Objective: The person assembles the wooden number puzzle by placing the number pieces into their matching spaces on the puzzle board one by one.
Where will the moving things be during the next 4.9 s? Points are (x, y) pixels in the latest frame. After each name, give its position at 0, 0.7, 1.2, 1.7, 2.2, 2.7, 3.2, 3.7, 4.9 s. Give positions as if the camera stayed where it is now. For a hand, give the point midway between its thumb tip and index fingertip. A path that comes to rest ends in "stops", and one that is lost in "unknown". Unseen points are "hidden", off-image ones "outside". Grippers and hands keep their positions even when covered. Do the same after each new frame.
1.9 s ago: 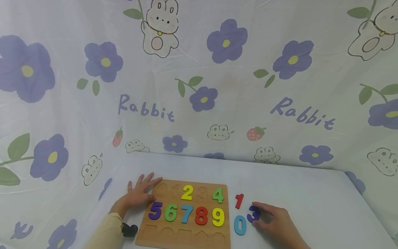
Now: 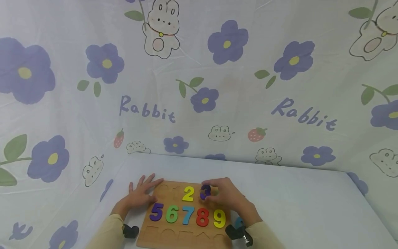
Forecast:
red number 1 piece: (241, 202) (241, 202) (241, 202) (241, 202) (241, 202) (240, 203) (241, 203) (234, 194) (178, 181)
right hand: (206, 185) (204, 188) (216, 185) (236, 189) (240, 193) (240, 194) (240, 194) (234, 185) (183, 176)

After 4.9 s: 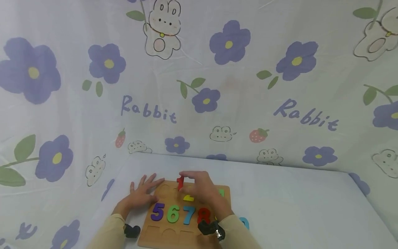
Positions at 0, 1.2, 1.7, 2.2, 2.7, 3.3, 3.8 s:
red number 1 piece: (180, 182) (177, 192) stops
right hand: (185, 176) (182, 185) (191, 184) (210, 189) (235, 197) (245, 210) (242, 216)

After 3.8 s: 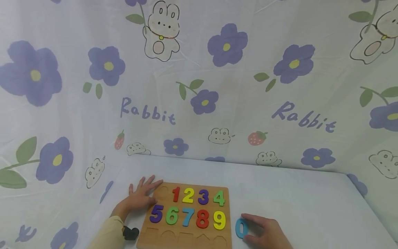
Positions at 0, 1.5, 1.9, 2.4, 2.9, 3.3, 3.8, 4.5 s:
light blue number 0 piece: (242, 228) (223, 190) (202, 179) (178, 178) (168, 185) (165, 190) stops
right hand: (240, 218) (224, 182) (206, 173) (183, 172) (172, 177) (169, 183) (168, 185) (183, 182)

